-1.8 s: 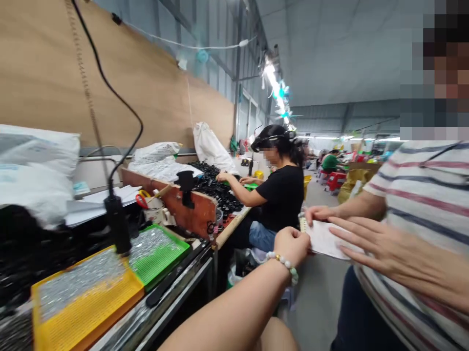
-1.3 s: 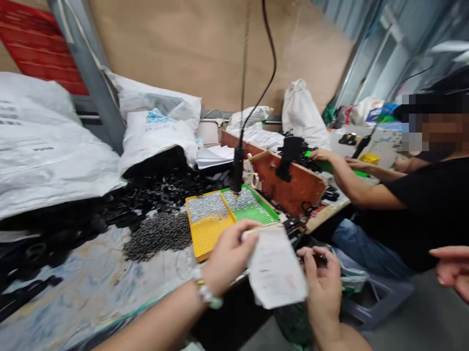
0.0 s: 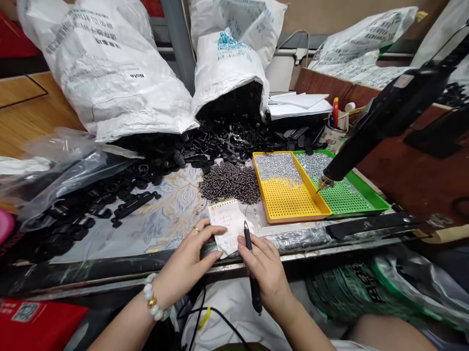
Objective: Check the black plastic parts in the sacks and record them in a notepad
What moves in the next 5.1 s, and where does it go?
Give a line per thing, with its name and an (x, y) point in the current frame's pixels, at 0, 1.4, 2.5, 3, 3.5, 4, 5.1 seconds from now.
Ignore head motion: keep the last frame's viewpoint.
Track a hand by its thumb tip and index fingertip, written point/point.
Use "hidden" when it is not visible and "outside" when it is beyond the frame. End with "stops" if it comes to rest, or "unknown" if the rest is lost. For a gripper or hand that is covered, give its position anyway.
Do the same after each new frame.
small white spiral notepad: (229, 226) (231, 229) (238, 250) (232, 236) (245, 237) stops
black ballpoint pen: (252, 267) (273, 262) (282, 241) (237, 217) (244, 208) (250, 215) (247, 219)
left hand: (218, 250)/(226, 233) (214, 214)/(211, 219) (237, 230)/(243, 226) (210, 258)/(223, 243) (218, 254)/(228, 243) (214, 253)/(228, 241) (217, 254)/(227, 238)
right hand: (250, 264)/(237, 249) (261, 252)/(261, 235) (262, 240)/(269, 223) (238, 210)/(226, 200) (225, 214)/(231, 215) (225, 221)/(224, 228) (222, 225)/(221, 231)

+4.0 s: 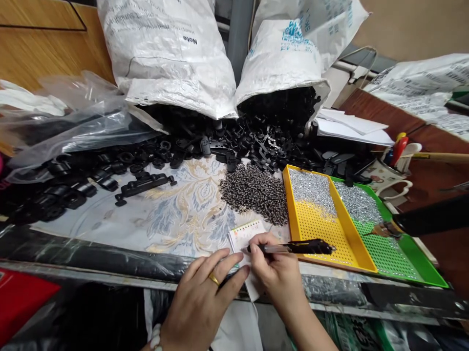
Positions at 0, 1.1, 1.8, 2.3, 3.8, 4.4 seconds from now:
black ballpoint pen: (289, 248) (285, 251) (285, 251) (284, 250) (300, 255) (298, 251)
right hand: (254, 244)/(250, 251) (249, 248)/(245, 254) (250, 245)/(245, 249) (251, 243)/(246, 250) (262, 243)/(256, 238) (261, 245)/(257, 245)

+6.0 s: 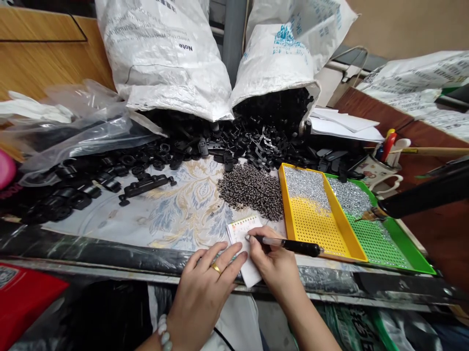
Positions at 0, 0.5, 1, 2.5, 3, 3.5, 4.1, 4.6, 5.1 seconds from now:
black ballpoint pen: (284, 244) (289, 244) (293, 244) hidden hidden (296, 259) (288, 238) (288, 240) (292, 239)

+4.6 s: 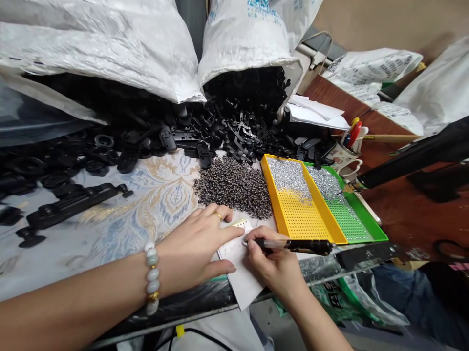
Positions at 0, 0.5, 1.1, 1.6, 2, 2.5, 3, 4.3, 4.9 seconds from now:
small white spiral notepad: (242, 264) (242, 264) (242, 263) (241, 264) (242, 264) (242, 263) (242, 263) (259, 252) (266, 224)
black ballpoint pen: (288, 245) (292, 243) (291, 245) (289, 246) (292, 245) (289, 243) (286, 243) (295, 317) (327, 308)
left hand: (232, 263)/(245, 235) (233, 263)/(244, 237) (232, 263)/(244, 236) (232, 263)/(244, 230) (232, 261)/(245, 229) (232, 257)/(243, 230) (232, 258)/(242, 231) (240, 218)/(241, 246) (252, 237)/(247, 234)
right hand: (251, 241)/(247, 247) (254, 239)/(250, 247) (253, 239)/(250, 246) (250, 236)/(244, 235) (254, 233)/(247, 233) (251, 234)/(243, 233) (249, 235)/(242, 235) (282, 290)/(263, 283) (299, 245)/(311, 239)

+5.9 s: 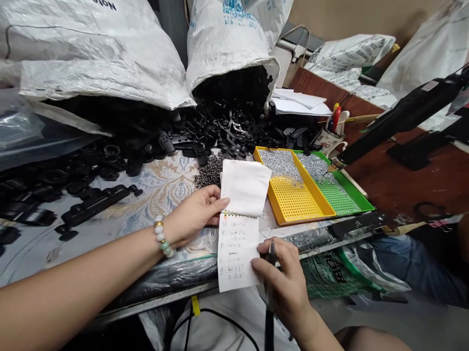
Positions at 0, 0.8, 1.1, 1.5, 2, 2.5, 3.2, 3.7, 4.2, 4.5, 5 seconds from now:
small white spiral notepad: (239, 237) (238, 225) (247, 234) (240, 237) (229, 230) (231, 230) (231, 221) stops
black ballpoint pen: (270, 292) (273, 249) (287, 243) (274, 248) (253, 239) (261, 259) (283, 230) (275, 223) stops
left hand: (236, 200)/(226, 202) (240, 206)/(248, 212) (242, 210)/(229, 214) (239, 209)/(233, 219) (226, 205)/(232, 210) (223, 255)/(233, 207) (224, 248)/(235, 200) (224, 246)/(236, 212) (223, 245)/(239, 218) (224, 245)/(240, 221) (223, 236)/(239, 226)
right hand: (265, 262)/(257, 261) (263, 218)/(252, 204) (262, 206)/(266, 194) (253, 210)/(255, 198) (248, 214)/(245, 203) (255, 234)/(252, 217) (250, 208)/(252, 202) (248, 220)/(247, 231) (245, 223)/(241, 234) stops

